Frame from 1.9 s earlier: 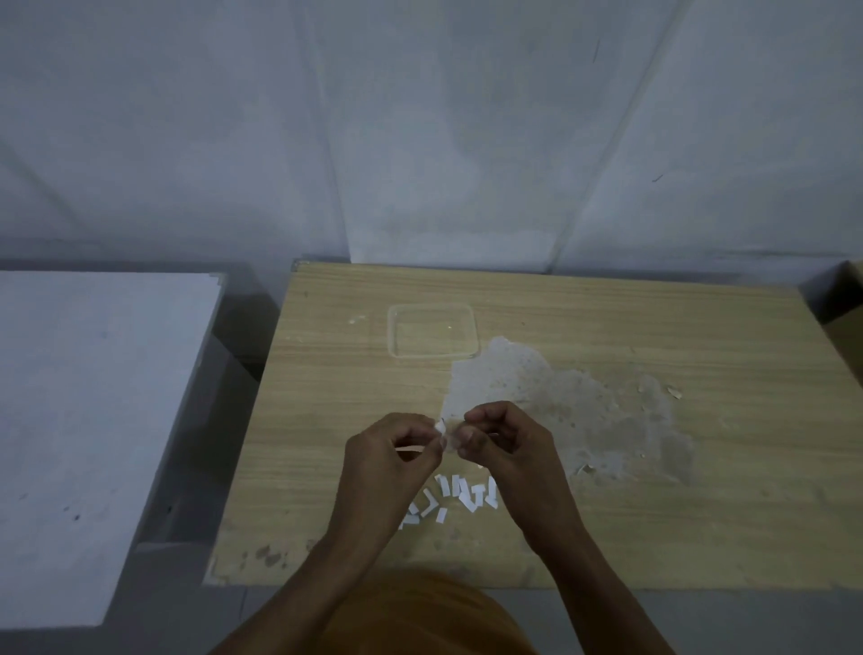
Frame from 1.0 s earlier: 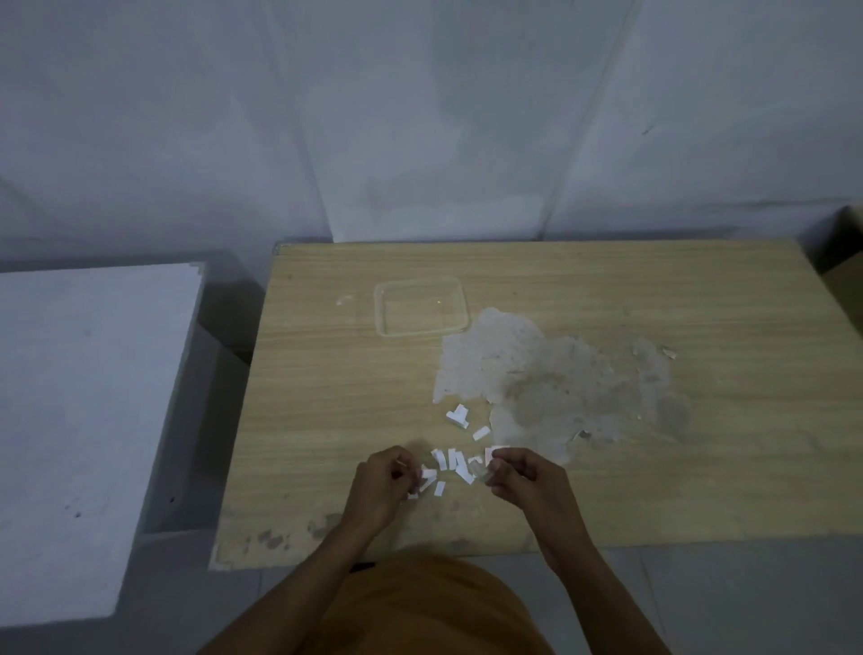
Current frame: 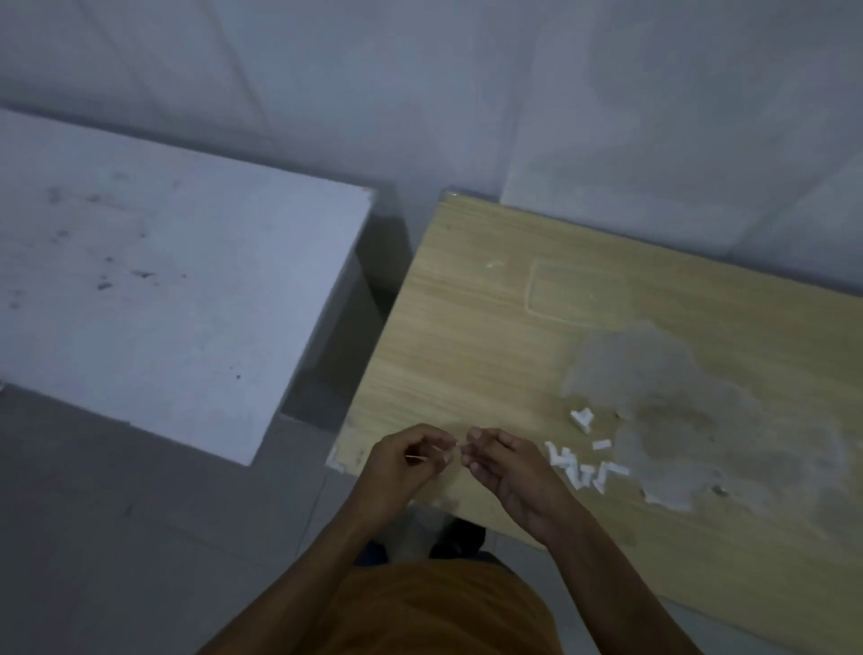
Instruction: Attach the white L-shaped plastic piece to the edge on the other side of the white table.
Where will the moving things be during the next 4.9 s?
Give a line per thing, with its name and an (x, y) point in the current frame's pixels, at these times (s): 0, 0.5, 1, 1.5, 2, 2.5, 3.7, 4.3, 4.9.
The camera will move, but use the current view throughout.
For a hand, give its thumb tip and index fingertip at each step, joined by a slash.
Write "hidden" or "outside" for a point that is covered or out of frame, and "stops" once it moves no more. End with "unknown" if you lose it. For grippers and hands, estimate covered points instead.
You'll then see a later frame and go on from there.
clear L-shaped corner protector: (457, 450) (250, 450) (208, 470) (244, 470) (233, 469) (245, 459) (247, 461) stops
left hand: (446, 455)/(455, 446) (241, 455)/(248, 443) (193, 474)/(202, 462) (233, 458)/(248, 458) (216, 427)/(236, 428) (225, 441)/(254, 443) (220, 436)/(251, 451) (230, 426)/(255, 450) (192, 422)/(231, 444)
right hand: (469, 433)/(465, 439) (254, 466)/(252, 452) (211, 485)/(211, 466) (246, 482)/(250, 469) (219, 485)/(230, 473) (239, 468)/(249, 467) (244, 476)/(254, 471) (240, 476)/(253, 468) (229, 493)/(248, 470)

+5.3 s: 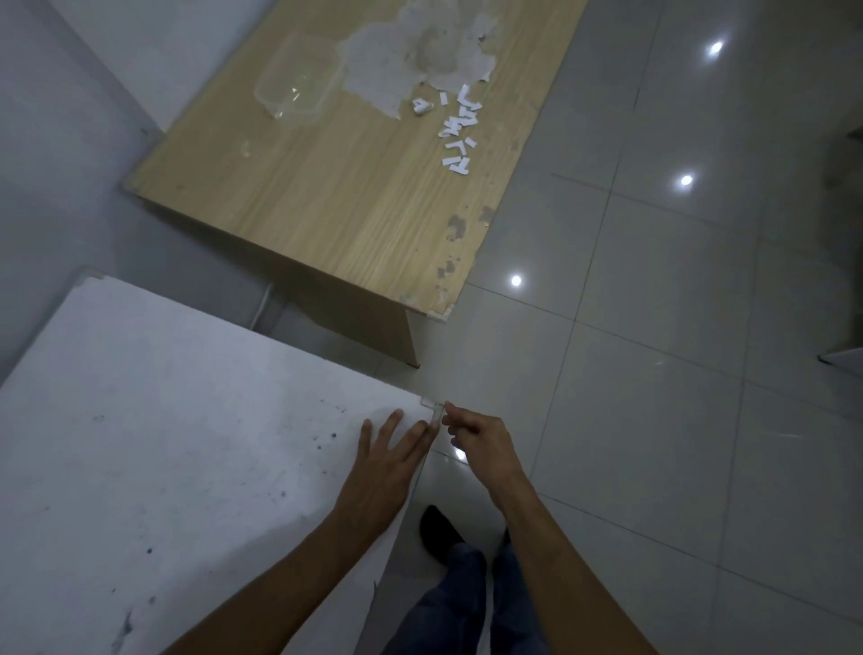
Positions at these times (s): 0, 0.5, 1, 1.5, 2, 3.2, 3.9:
left hand: (388, 494)/(417, 441) (400, 466)/(426, 417) (406, 456)/(428, 412) (407, 451)/(432, 405) (407, 442)/(428, 399) (423, 448)/(417, 392) (423, 439)/(423, 392)
right hand: (459, 432)/(442, 412) (456, 432)/(446, 407) (445, 427)/(442, 408) (448, 405)/(438, 410) (448, 404)/(441, 413) (462, 450)/(446, 394) (461, 460)/(438, 407)

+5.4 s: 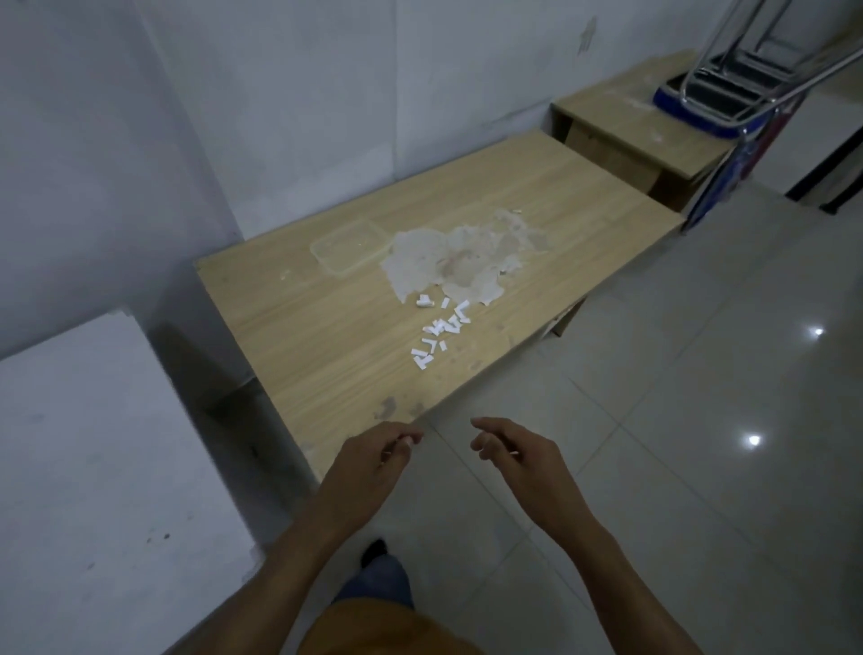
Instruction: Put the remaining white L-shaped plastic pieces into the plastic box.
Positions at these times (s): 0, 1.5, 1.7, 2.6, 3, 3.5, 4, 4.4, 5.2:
small bunch of white pieces: (425, 300) (425, 300) (425, 300) (427, 310) (425, 299) (416, 287) (413, 262) (386, 242) (357, 251)
white L-shaped strips: (422, 358) (428, 359) (427, 357) (413, 357) (414, 336) (419, 322) (421, 368) stops
left hand: (405, 437)/(422, 431) (441, 359)/(424, 345) (440, 357)/(427, 343) (425, 330)/(406, 325) (426, 307)/(407, 303) (425, 294)/(413, 280) (389, 270)/(363, 254) (360, 265)/(322, 230) (358, 266)/(324, 232)
right hand: (486, 440)/(472, 426) (469, 304)/(459, 304) (448, 290)/(440, 290) (434, 307)/(420, 304) (427, 304)/(420, 298) (420, 290)/(415, 286) (414, 260)/(411, 256) (383, 241)/(382, 232) (364, 245)/(353, 241)

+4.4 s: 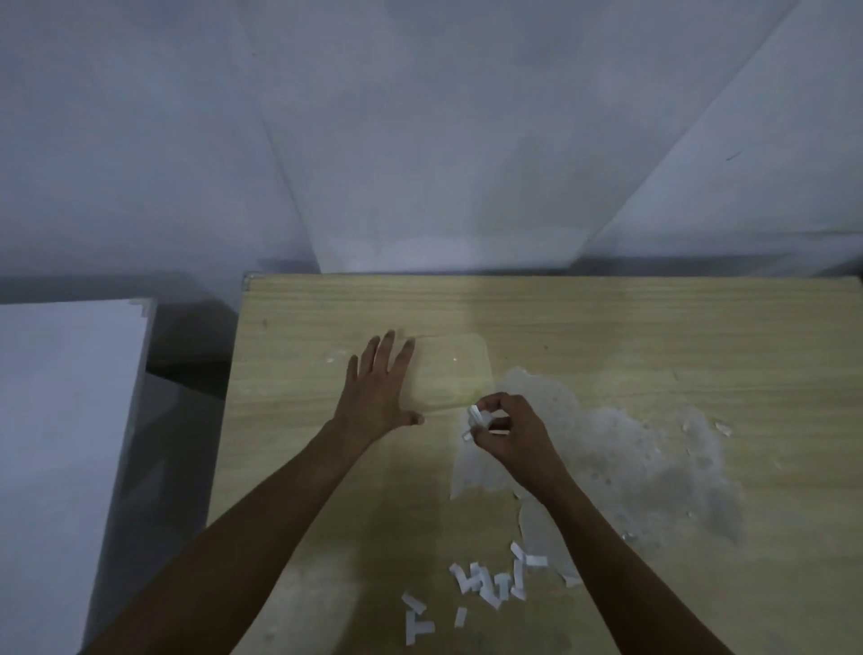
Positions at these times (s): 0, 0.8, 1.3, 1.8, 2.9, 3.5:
small bunch of white pieces: (476, 420) (439, 382) stops
larger pile of white pieces: (494, 581) (494, 581) (494, 581) (494, 581) (466, 593) (448, 556)
left hand: (424, 419)/(406, 336) (420, 418)/(407, 337) (405, 426)/(375, 376) (401, 447)/(379, 394) (434, 624)/(436, 588) (438, 552)/(445, 527)
right hand: (469, 428)/(475, 413) (446, 394)/(438, 374) (477, 423)/(492, 393) (486, 446)/(496, 415) (468, 630)/(471, 574) (444, 572)/(455, 532)

